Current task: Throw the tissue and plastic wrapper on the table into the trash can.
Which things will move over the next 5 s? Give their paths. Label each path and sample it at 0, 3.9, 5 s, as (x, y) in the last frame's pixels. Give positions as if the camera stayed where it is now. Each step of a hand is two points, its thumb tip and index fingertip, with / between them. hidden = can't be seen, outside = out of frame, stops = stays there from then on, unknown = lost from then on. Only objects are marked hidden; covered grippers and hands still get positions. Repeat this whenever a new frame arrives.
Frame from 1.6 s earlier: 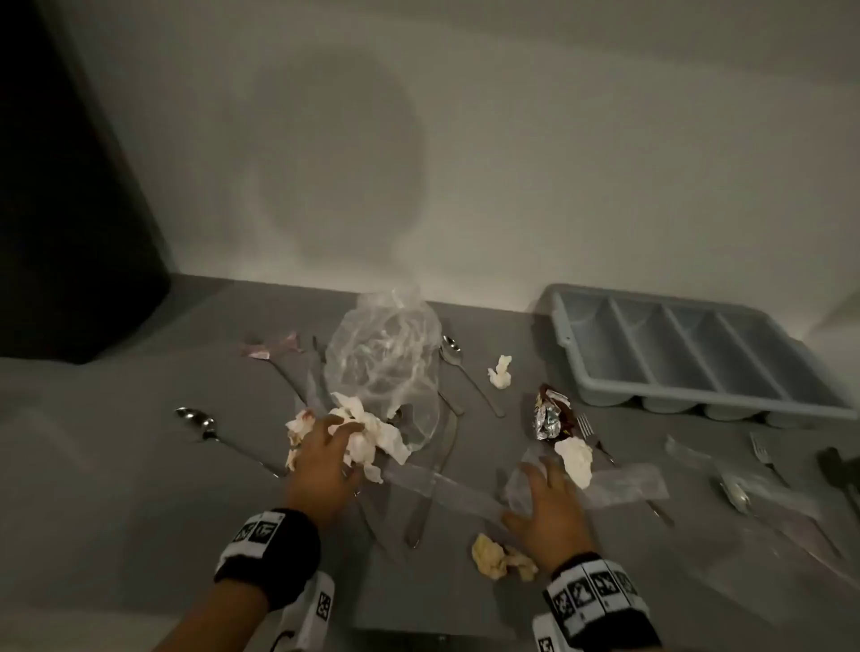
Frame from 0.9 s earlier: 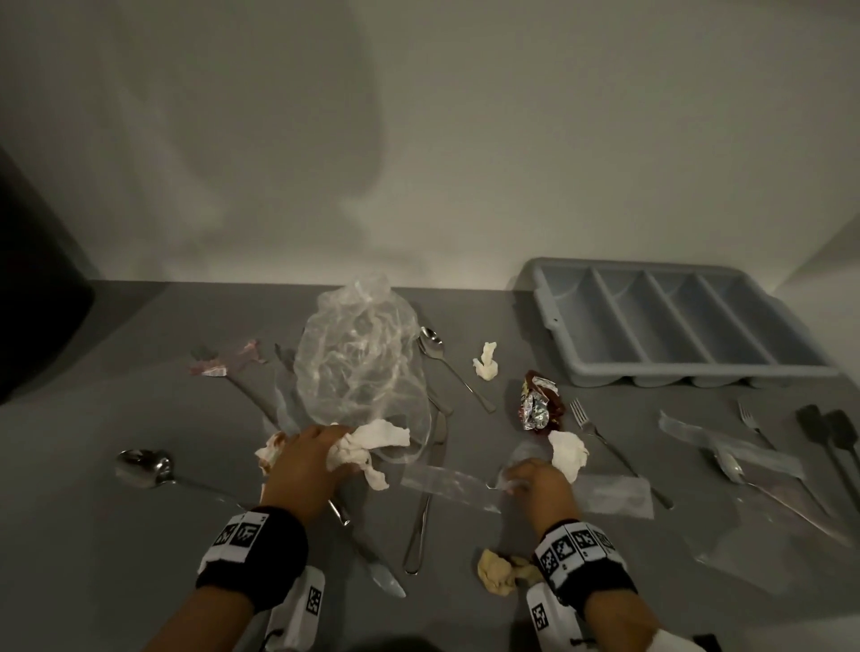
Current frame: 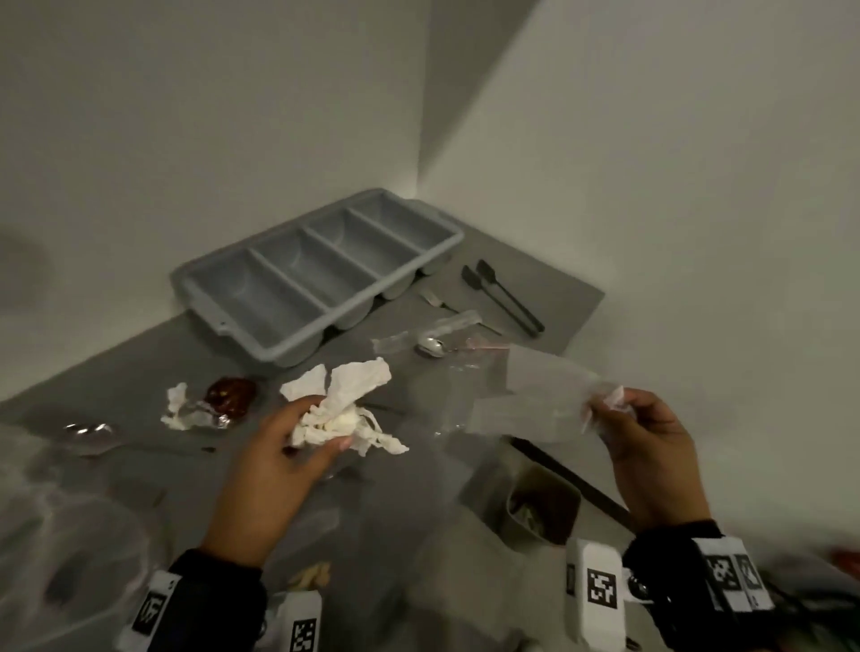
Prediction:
crumpled clear plastic bag: (64, 551) (64, 551) (112, 370)
left hand: (350, 446)/(342, 409) outside outside
right hand: (611, 421)/(609, 407) (243, 540)/(190, 539) (98, 443)/(101, 444)

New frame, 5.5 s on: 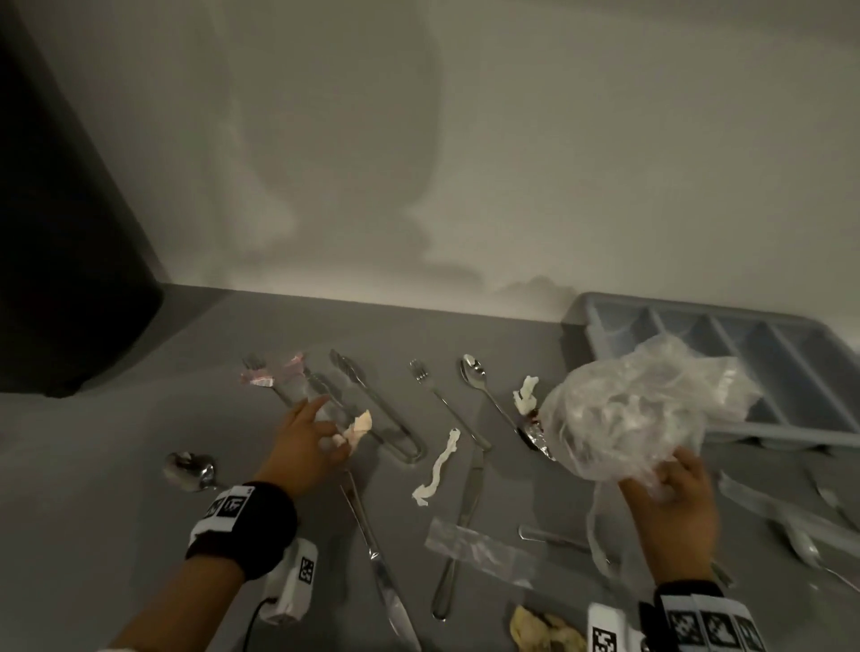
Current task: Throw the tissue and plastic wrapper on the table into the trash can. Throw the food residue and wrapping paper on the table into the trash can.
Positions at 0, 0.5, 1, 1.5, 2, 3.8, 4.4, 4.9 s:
stained crumpled tissue: (356, 430) (356, 433) outside outside outside hidden hidden hidden
crumpled clear plastic bag: (638, 410) (728, 514) outside outside outside outside hidden hidden
left hand: (352, 449)/(338, 458) (351, 435)/(351, 429) outside outside outside unknown
right hand: (607, 480)/(613, 446) (764, 574)/(781, 524) outside outside outside unknown

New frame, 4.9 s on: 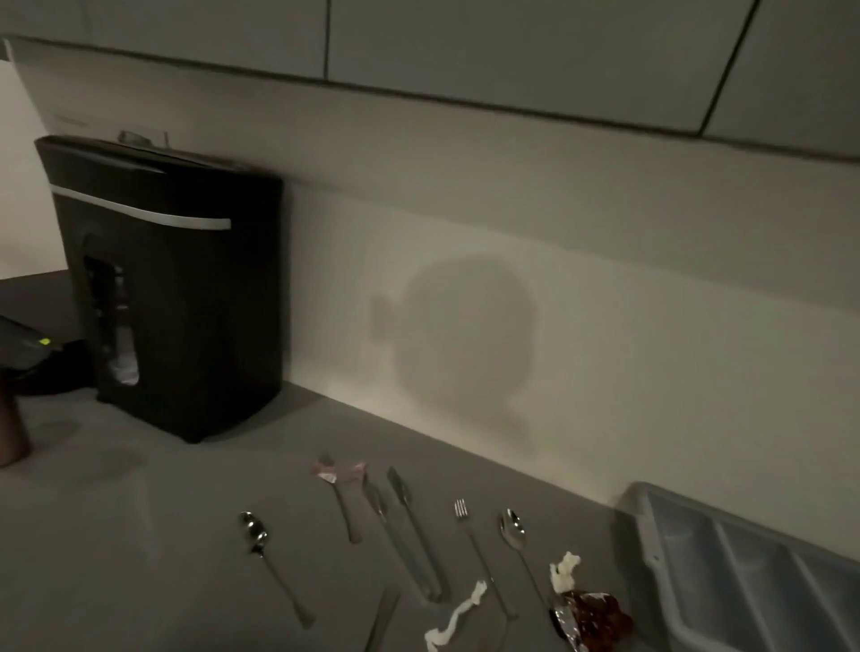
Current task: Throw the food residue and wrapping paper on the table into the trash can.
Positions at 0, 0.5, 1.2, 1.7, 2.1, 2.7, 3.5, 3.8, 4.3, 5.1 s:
small pink candy wrapper: (339, 472) (339, 472) (349, 486) (354, 447) (418, 511) (575, 603) outside (581, 602) (537, 609) outside
twisted white tissue strip: (457, 616) (457, 616) (479, 609) outside hidden hidden hidden outside outside hidden
red foil wrapper: (591, 620) (591, 620) (591, 620) (591, 620) (591, 620) (591, 620) (608, 633) (547, 591) (506, 600) outside
small white tissue scrap: (564, 571) (564, 571) (564, 571) (564, 571) (564, 571) (562, 565) (574, 582) (495, 541) (460, 557) (530, 583)
small silver fork: (341, 505) (341, 505) (334, 510) (326, 495) stops

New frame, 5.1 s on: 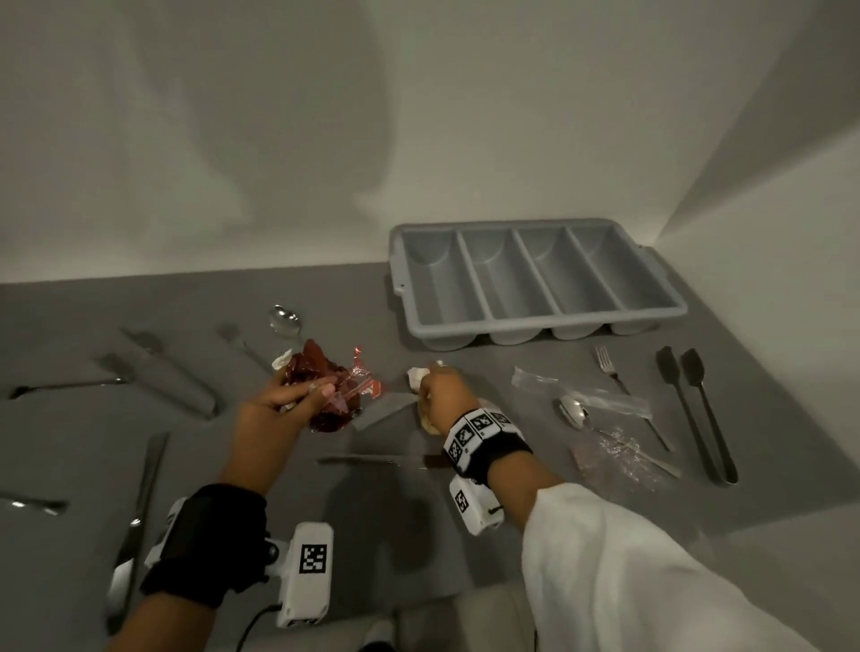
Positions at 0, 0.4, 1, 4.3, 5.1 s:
small pink candy wrapper: (357, 382) (293, 395) (459, 392) hidden hidden
long clear plastic sleeve: (386, 409) (383, 405) (559, 383) hidden hidden
yellowish food scrap: (426, 418) (478, 428) (585, 449) hidden hidden
red foil wrapper: (320, 386) (261, 404) (417, 383) hidden hidden
small white tissue scrap: (282, 359) (219, 379) (386, 343) hidden hidden
white tissue wad: (418, 378) (414, 382) (621, 396) hidden hidden
left hand: (330, 390)/(338, 377) (269, 406)/(268, 395) (430, 394)/(439, 382) unknown
right hand: (426, 396)/(422, 392) (420, 392)/(418, 385) (608, 420)/(622, 414) unknown

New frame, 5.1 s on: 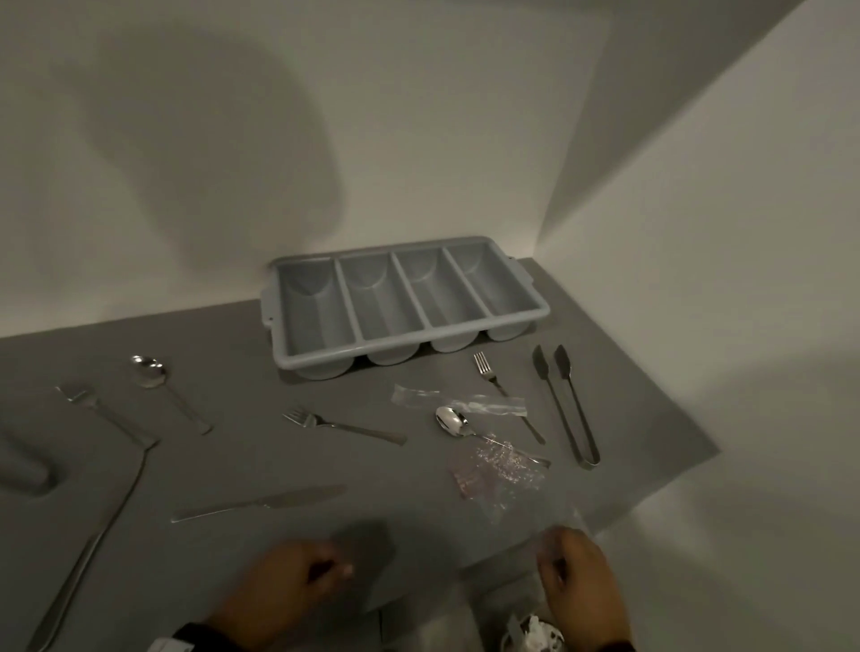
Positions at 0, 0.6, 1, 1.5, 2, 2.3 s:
narrow clear plastic sleeve: (458, 401) (472, 401) (472, 399) (458, 365) outside outside
clear wrapper with pink print: (500, 477) (545, 496) (544, 501) outside outside outside

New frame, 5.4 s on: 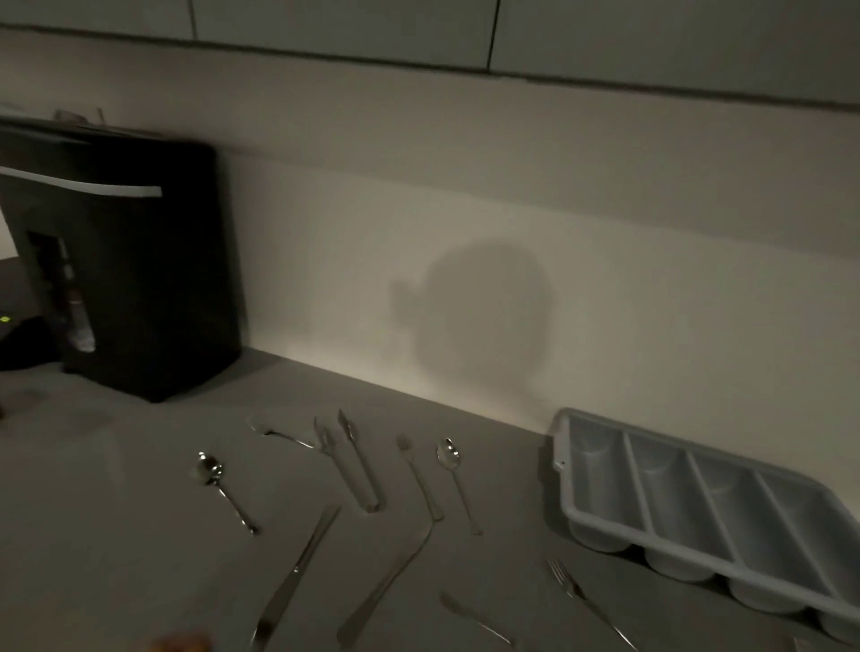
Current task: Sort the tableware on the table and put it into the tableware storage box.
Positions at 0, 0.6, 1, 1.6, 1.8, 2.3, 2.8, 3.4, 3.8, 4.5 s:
silver metal tongs: (349, 462) (349, 462) (344, 452) (342, 429) (381, 426) (596, 457) (598, 470) (597, 478) stops
silver spoon: (458, 483) (442, 455) (447, 463) (521, 478) (612, 525) (811, 610) (781, 533) (655, 497) (663, 496) (663, 496)
silver table knife: (490, 628) (490, 628) (490, 628) (490, 628) (490, 628) (490, 628) (490, 628) (490, 628) outside (498, 643)
silver fork: (589, 604) (589, 604) (589, 604) (589, 604) (589, 604) (589, 604) (589, 604) (589, 604) (589, 604) (624, 603)

